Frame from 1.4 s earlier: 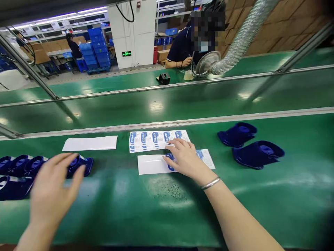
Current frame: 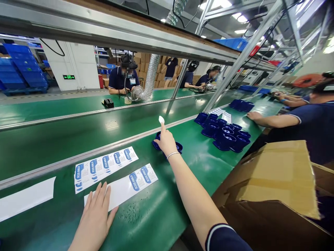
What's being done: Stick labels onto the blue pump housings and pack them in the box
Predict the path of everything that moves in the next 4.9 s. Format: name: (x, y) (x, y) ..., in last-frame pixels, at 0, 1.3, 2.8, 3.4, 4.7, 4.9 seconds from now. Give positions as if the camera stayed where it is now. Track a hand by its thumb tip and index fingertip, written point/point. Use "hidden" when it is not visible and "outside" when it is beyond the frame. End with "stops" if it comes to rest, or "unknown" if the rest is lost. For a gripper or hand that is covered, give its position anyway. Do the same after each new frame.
blue pump housing: (159, 140) (90, 209) (101, 205) (102, 203) stops
blue and white label: (162, 121) (111, 185) (112, 206) (112, 202) stops
left hand: (116, 206)/(113, 185) (80, 199)/(90, 190) (96, 204)/(98, 191) stops
right hand: (155, 138)/(163, 121) (117, 179)/(121, 174) (106, 208)/(115, 201) stops

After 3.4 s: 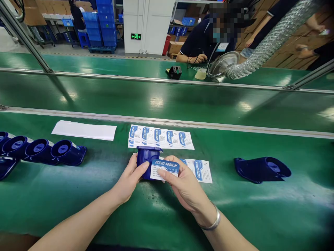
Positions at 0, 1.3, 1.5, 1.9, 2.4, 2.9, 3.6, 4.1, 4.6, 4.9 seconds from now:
blue and white label: (164, 170) (164, 170) (165, 170) (165, 169) (165, 169) (165, 169) (164, 170) (163, 166) (159, 164) (161, 167)
left hand: (147, 161)/(149, 152) (148, 160)/(148, 149) (148, 161)/(148, 150) (151, 165)/(149, 153) (156, 171)/(149, 154) (156, 171)/(149, 153) (153, 166)/(149, 152) (157, 174)/(150, 152) (149, 162)/(145, 148) (152, 165)/(148, 153)
right hand: (159, 170)/(164, 166) (159, 170)/(164, 167) (159, 170)/(164, 167) (160, 170)/(164, 167) (160, 170)/(163, 166) (160, 169)/(163, 164) (159, 170)/(162, 164) (162, 165)/(162, 160) (171, 158)/(171, 163) (172, 161)/(180, 174)

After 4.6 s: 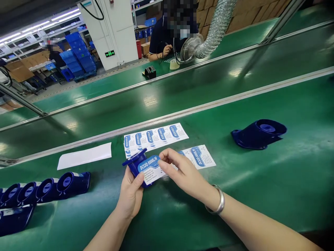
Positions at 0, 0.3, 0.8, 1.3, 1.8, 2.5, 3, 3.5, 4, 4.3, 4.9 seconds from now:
blue pump housing: (141, 169) (145, 172) (147, 178) (143, 172) (155, 183) (159, 180) (160, 178) (155, 179) (155, 175) (154, 176) (149, 183)
blue and white label: (152, 169) (154, 172) (151, 183) (144, 176) (154, 186) (157, 183) (157, 180) (153, 180) (153, 177) (152, 177) (148, 188)
left hand: (142, 170)/(139, 157) (146, 173)/(143, 161) (144, 184)/(144, 167) (135, 170)/(149, 167) (145, 170)/(166, 178) (151, 176)/(163, 172) (169, 202)/(162, 168) (148, 168)/(157, 167) (160, 182)/(157, 168) (161, 187)/(152, 163) (149, 175)/(151, 169)
right hand: (158, 161)/(161, 164) (159, 163)/(171, 173) (158, 167)/(170, 182) (167, 152)/(163, 155) (164, 160)/(151, 154) (160, 159)/(157, 150) (160, 157)/(158, 146) (158, 163)/(155, 152) (160, 159)/(159, 152) (159, 163)/(154, 154) (159, 180)/(151, 161)

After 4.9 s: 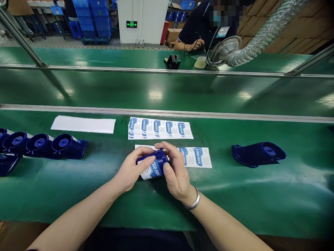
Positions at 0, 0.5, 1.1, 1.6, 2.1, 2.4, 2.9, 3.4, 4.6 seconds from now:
blue pump housing: (153, 165) (156, 161) (151, 166) (152, 161) (155, 160) (154, 159) (159, 157) (148, 170) hidden
blue and white label: (151, 169) (153, 163) (146, 170) (147, 162) (151, 161) (150, 159) (158, 156) (147, 165) hidden
left hand: (155, 157)/(155, 153) (161, 173)/(154, 150) (154, 156)/(154, 150) (162, 169)/(150, 148) (162, 174)/(152, 145) (162, 167)/(149, 144) (162, 174)/(156, 145) (153, 188)/(141, 152) (123, 164)/(118, 143)
right hand: (165, 164)/(164, 144) (170, 157)/(167, 139) (163, 174)/(160, 147) (164, 168)/(162, 145) (167, 156)/(165, 138) (165, 153)/(162, 138) (174, 142)/(166, 135) (169, 143)/(160, 142) (189, 143)/(187, 136)

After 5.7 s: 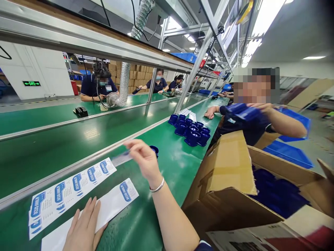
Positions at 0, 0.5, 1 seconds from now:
blue pump housing: (153, 152) (141, 147) hidden
blue and white label: (121, 159) (156, 122) (89, 185)
right hand: (129, 154)/(130, 151) (136, 149)/(151, 131) (72, 233)/(85, 197)

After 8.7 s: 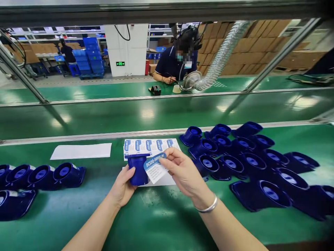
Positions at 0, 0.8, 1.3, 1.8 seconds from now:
left hand: (135, 167)/(141, 161) (143, 168)/(142, 159) (142, 168)/(143, 160) (140, 167)/(141, 158)
right hand: (161, 160)/(167, 161) (153, 173)/(155, 165) (151, 173)/(156, 170) (150, 172)/(154, 170)

